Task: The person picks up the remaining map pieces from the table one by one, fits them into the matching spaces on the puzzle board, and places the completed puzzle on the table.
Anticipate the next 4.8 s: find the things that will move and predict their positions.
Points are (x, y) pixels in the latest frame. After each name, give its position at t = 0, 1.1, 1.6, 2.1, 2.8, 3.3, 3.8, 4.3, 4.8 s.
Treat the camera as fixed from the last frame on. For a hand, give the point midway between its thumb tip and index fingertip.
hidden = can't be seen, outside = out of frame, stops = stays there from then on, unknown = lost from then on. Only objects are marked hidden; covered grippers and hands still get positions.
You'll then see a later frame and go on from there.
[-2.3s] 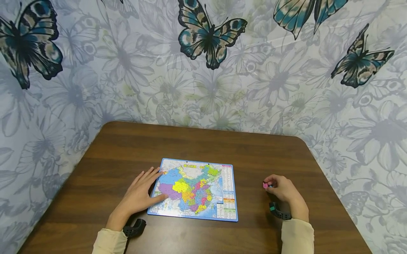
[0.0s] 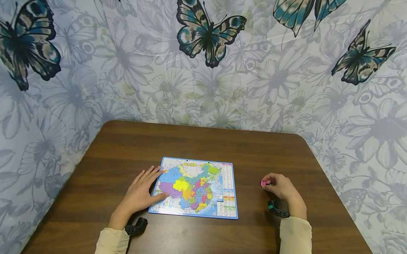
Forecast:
pink map puzzle piece: (263, 184) (262, 183) (262, 183) (262, 183) (260, 180) (258, 178) (253, 174) (247, 173) (243, 173)
right hand: (264, 186) (262, 186) (262, 185) (262, 185) (259, 182) (257, 179) (253, 175) (247, 175) (244, 176)

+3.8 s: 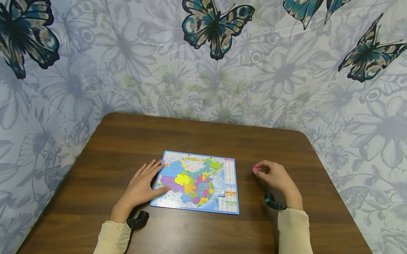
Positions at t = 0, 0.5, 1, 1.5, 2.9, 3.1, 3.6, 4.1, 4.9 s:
pink map puzzle piece: (256, 170) (250, 169) (246, 169) (242, 168) (233, 167) (230, 167) (227, 167) (224, 170) (222, 170)
right hand: (256, 172) (250, 171) (246, 172) (241, 171) (233, 169) (231, 169) (228, 170) (224, 171) (222, 172)

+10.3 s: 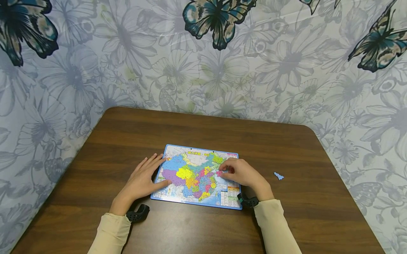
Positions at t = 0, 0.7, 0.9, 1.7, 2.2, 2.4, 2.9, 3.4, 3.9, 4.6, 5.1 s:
pink map puzzle piece: (220, 173) (219, 172) (217, 170) (214, 169) stops
right hand: (220, 175) (219, 175) (217, 172) (213, 171) stops

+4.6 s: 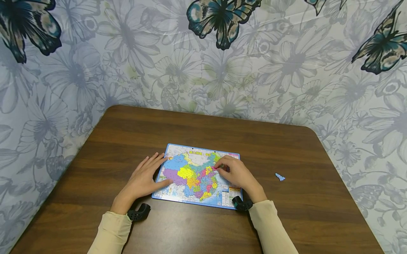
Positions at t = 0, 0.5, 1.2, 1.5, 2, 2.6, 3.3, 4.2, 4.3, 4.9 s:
right hand: (215, 170) (212, 171) (212, 170) (212, 171) (213, 170) (213, 171) (219, 168) (237, 165) (240, 165) (256, 157)

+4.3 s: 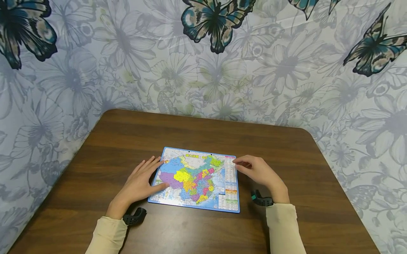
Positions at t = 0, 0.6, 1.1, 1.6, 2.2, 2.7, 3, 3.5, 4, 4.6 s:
light blue map puzzle piece: (276, 179) (276, 179) (276, 179) (276, 179) (276, 179) (275, 177) (275, 176) (274, 177) (273, 175) (269, 171)
right hand: (235, 166) (252, 159) (263, 160) (270, 167) (275, 175) (274, 178) (274, 178) (275, 179) (274, 178) (269, 173)

